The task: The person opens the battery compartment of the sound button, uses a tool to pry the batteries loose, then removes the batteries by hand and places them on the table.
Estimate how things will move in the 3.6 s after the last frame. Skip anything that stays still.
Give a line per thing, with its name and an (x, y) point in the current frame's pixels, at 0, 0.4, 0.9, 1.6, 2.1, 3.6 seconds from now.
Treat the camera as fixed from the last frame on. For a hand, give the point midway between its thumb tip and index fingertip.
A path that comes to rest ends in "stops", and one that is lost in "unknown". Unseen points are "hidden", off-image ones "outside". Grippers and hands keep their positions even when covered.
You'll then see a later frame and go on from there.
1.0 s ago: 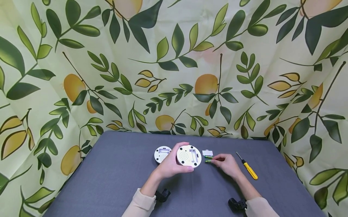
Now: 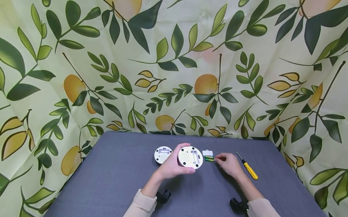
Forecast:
round white sound button: (190, 157) (191, 156) (194, 154) (200, 156) (208, 153) (225, 165)
left hand: (194, 159) (195, 157) (195, 154) (196, 157) (204, 155) (222, 169)
right hand: (217, 161) (217, 160) (207, 163) (208, 161) (217, 156) (233, 167)

